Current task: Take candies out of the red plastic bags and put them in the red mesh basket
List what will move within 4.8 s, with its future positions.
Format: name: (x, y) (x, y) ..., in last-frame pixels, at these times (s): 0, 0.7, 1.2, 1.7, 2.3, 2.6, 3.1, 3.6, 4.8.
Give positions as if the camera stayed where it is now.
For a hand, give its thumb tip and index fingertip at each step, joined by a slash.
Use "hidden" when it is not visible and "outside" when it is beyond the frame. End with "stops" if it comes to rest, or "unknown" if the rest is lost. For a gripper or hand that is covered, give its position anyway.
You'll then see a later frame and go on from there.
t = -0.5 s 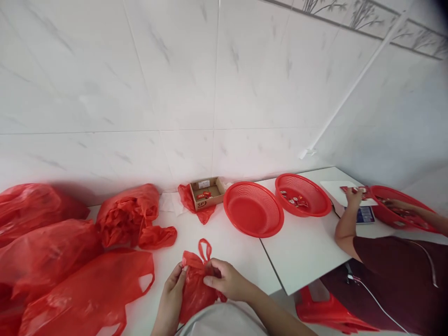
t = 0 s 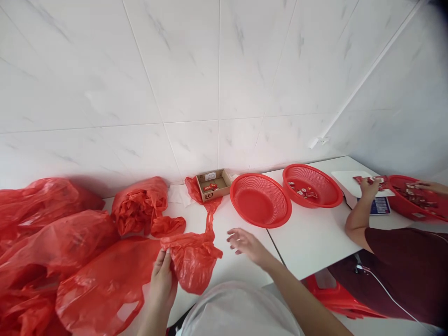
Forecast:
small red plastic bag: (194, 259) hidden hidden hidden (266, 243) (243, 252) (217, 270) (215, 256) (227, 249)
red mesh basket with candies: (312, 186) (312, 186) (312, 186) (307, 187) (278, 179) (247, 195) (236, 214) (253, 209) (263, 203)
right hand: (230, 242)/(228, 238) (272, 229)/(269, 231) (309, 205)/(310, 208) (315, 198)/(314, 199) (308, 199)/(301, 199) (281, 211)/(273, 213) (272, 225)/(264, 225) (283, 225)/(283, 229) (243, 221)/(242, 234)

